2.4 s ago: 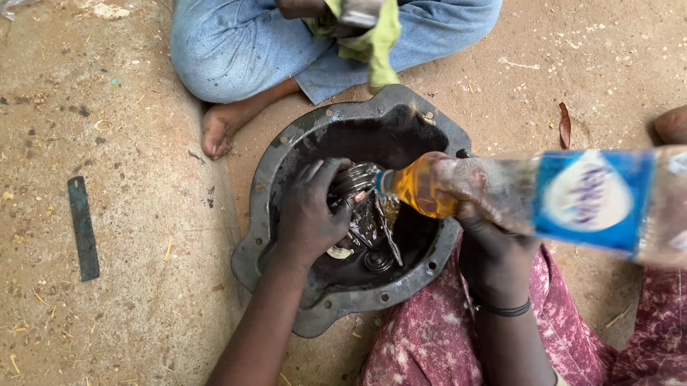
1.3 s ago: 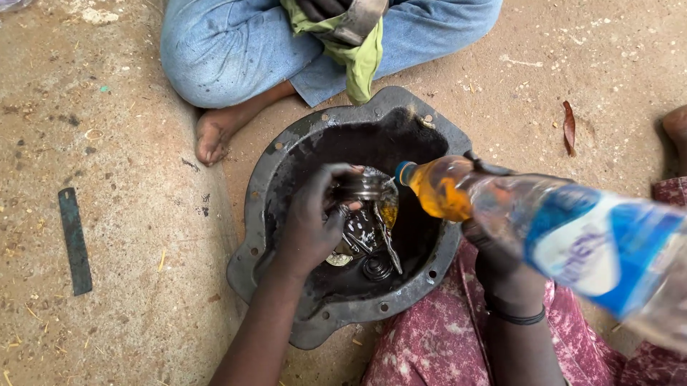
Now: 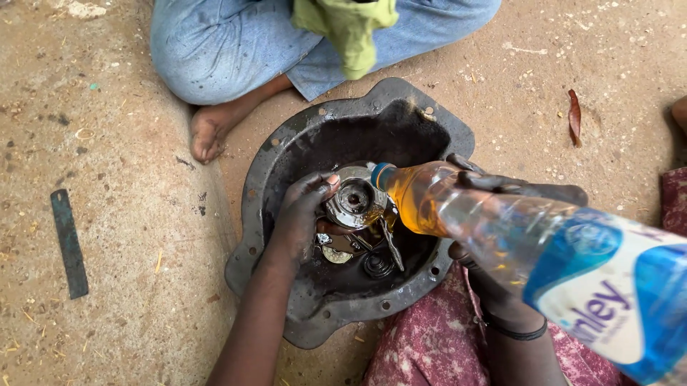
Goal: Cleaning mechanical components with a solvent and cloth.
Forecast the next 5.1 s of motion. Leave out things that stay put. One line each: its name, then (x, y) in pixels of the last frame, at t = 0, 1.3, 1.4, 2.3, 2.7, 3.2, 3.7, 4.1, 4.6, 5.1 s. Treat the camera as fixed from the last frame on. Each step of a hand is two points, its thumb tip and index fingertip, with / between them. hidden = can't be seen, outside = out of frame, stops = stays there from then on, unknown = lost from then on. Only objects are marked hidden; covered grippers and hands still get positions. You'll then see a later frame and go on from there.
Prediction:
Kinley plastic bottle with blue cap: (537, 247) (567, 223) (568, 223) (564, 193) (579, 187) (566, 197) (585, 193) (567, 209) (579, 190) (554, 206)
grooved metal pulley: (354, 198) (362, 176) (365, 176) (380, 191) (380, 191) (380, 195) (369, 185) (360, 181) (344, 166) (356, 169)
left hand: (332, 179)/(336, 177) (330, 207)/(350, 160) (330, 209)/(352, 161) (339, 207)/(368, 184) (335, 211)/(370, 185) (344, 204)/(376, 185) (328, 212)/(360, 169) (352, 191)/(351, 163) (314, 167)/(321, 156) (333, 173)/(327, 153)
right hand: (471, 245)/(496, 209) (491, 211)/(527, 185) (507, 215)/(539, 180) (509, 210)/(522, 162) (510, 204)/(525, 155) (488, 207)/(500, 162) (520, 216)/(518, 163) (490, 217)/(510, 166) (515, 206)/(526, 160) (477, 222)/(497, 172)

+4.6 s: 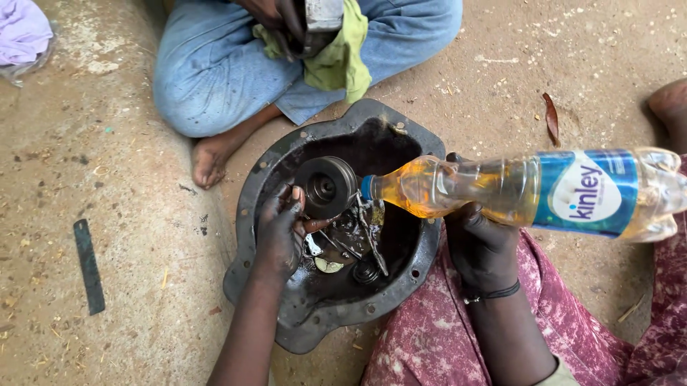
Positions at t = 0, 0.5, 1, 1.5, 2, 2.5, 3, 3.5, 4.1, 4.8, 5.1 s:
Kinley plastic bottle with blue cap: (526, 190) (503, 206) (504, 169) (507, 170) (501, 145) (505, 137) stops
grooved metal pulley: (325, 187) (336, 188) (335, 193) (328, 186) (330, 194) (332, 200) (352, 195) (367, 131) (360, 115) stops
left hand: (297, 190)/(306, 180) (313, 194)/(310, 176) (306, 219)/(316, 183) (303, 210)/(314, 184) (305, 217)/(321, 182) (306, 226)/(323, 185) (316, 215)/(326, 172) (309, 190)/(303, 185) (310, 192)/(304, 189) (305, 188)/(307, 185) (288, 185)/(291, 178)
right hand: (467, 208)/(478, 167) (435, 225)/(454, 180) (545, 164)/(497, 142) (544, 163)/(489, 150) (528, 157)/(489, 146) (456, 175)/(454, 162) (359, 217)/(367, 187) (372, 156)/(368, 131) (366, 145)/(357, 120) (353, 232)/(344, 216) (336, 271)/(331, 259)

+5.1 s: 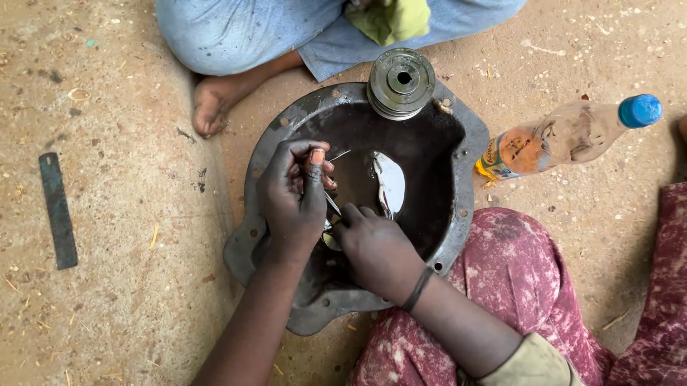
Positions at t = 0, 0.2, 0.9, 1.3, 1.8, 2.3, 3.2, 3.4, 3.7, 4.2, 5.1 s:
dirty toothbrush: (383, 191) (383, 191) (383, 191) (383, 191) (383, 191) (383, 191) (383, 191) (383, 191) (383, 191) (392, 197) (366, 196)
round brass disc with hole: (332, 241) (339, 229) (362, 189) (337, 154) (335, 157) (361, 176) (350, 170) (357, 177) (360, 184) (347, 169) (340, 161)
small steel plate with holes: hidden hidden hidden hidden hidden hidden hidden hidden (382, 171) (357, 172) (347, 167)
left hand: (318, 151)/(322, 144) (319, 151)/(323, 148) (355, 175)/(359, 173) (324, 152)/(318, 142) (324, 153)/(318, 141) (359, 174)/(348, 154) (349, 171)/(346, 152) (355, 171)/(354, 155) (361, 179)/(360, 172) (340, 162)/(342, 146) (333, 172)/(333, 155)
right hand: (347, 254)/(342, 240) (351, 251)/(351, 241) (380, 187)/(376, 183) (348, 235)/(342, 226) (358, 222)/(350, 199) (385, 177)/(388, 159) (542, 173)/(484, 155) (438, 172)/(429, 157) (381, 184)/(382, 187) (395, 207)/(402, 180) (379, 221)/(369, 182)

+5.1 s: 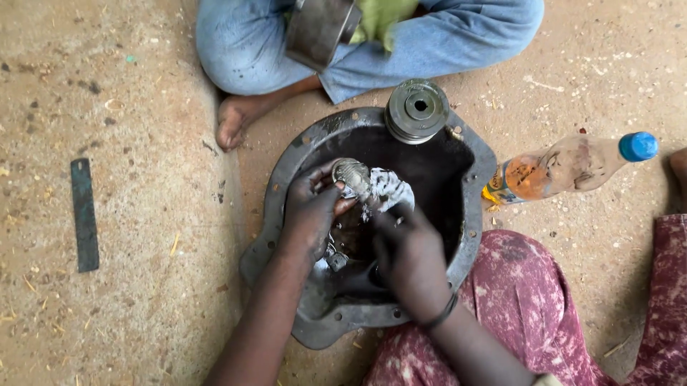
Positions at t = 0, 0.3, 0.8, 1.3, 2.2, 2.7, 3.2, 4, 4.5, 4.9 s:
dirty toothbrush: (376, 209) (352, 208) (379, 185) (364, 211) (375, 184) (387, 198) (379, 185) (410, 192) (400, 191) (374, 204)
small steel plate with holes: (355, 182) (351, 184) (357, 183) (347, 179) (357, 183) (354, 177) (360, 179) (351, 166) (355, 173) hidden
left hand: (342, 186)/(341, 171) (341, 186)/(339, 166) (342, 187)/(341, 170) (333, 181)/(335, 162) (341, 191)/(339, 173) (334, 187)/(333, 169) (348, 182)/(346, 167) (339, 174)/(334, 159) (338, 168)/(341, 170) (345, 175)/(340, 178)
right hand: (385, 234)/(377, 197) (374, 248)/(363, 213) (390, 234)/(385, 194) (383, 254)/(373, 214) (381, 235)/(378, 210) (387, 245)/(385, 217) (390, 235)/(386, 200) (411, 232)/(415, 207) (414, 241)/(411, 216) (384, 238)/(385, 207)

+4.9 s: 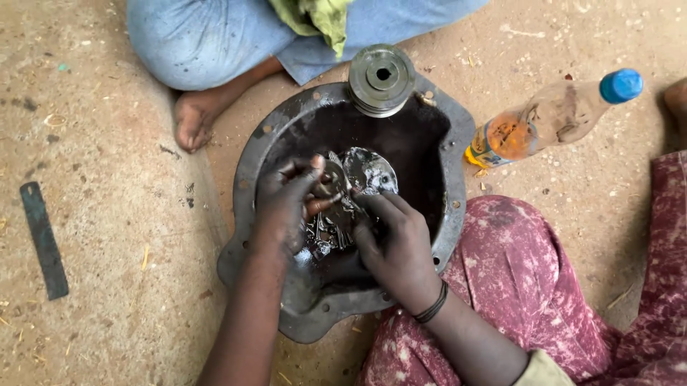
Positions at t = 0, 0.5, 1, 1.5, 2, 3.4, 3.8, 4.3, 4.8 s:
dirty toothbrush: (349, 191) (358, 189) (388, 200) (402, 165) (395, 168) (368, 186) (349, 181) (368, 192) (373, 207)
round brass disc with hole: (327, 178) (324, 171) (320, 165) (293, 152) (260, 137) stops
small steel plate with holes: hidden hidden hidden hidden hidden (330, 175) (328, 175) (334, 179) (319, 191)
left hand: (316, 163)/(313, 167) (314, 171)/(319, 156) (314, 165)/(315, 153) (333, 175)/(335, 166) (277, 166)/(267, 142) (319, 184)/(321, 170) (327, 184)/(326, 172) (324, 185)/(325, 165) (301, 165)/(324, 170)
right hand: (361, 226)/(358, 193) (369, 220)/(364, 195) (386, 224)/(390, 199) (412, 195)/(416, 165) (407, 199)/(407, 168) (379, 229)/(377, 195) (359, 226)/(356, 192) (376, 222)/(372, 190) (380, 233)/(377, 209)

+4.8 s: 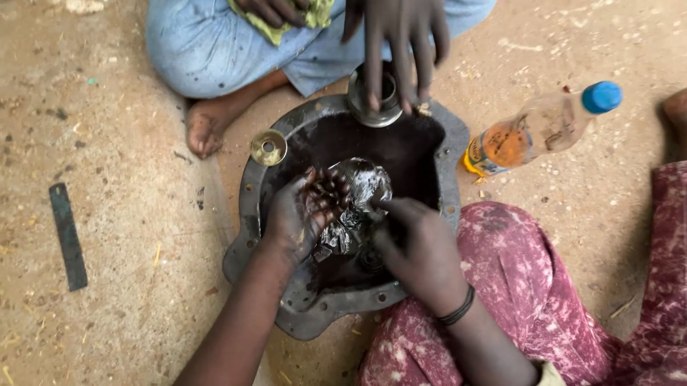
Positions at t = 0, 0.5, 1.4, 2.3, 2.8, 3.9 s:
Kinley plastic bottle with blue cap: (535, 131) (535, 131) (535, 131) (535, 131) (524, 125) (493, 135)
dirty toothbrush: (371, 211) (332, 209) (328, 220) (376, 212) stops
small steel plate with holes: (322, 196) (320, 197) (322, 194) (322, 177) (345, 182) (341, 192)
left hand: (305, 171)/(327, 177) (285, 173)/(320, 166) (262, 162)/(334, 163) (333, 182)/(328, 151) (347, 182)/(356, 174) (337, 177)/(342, 167)
right hand: (376, 236)/(374, 213) (350, 244)/(343, 219) (336, 259)/(331, 229) (407, 198)/(412, 183) (558, 131)/(498, 109) (409, 174)/(432, 128)

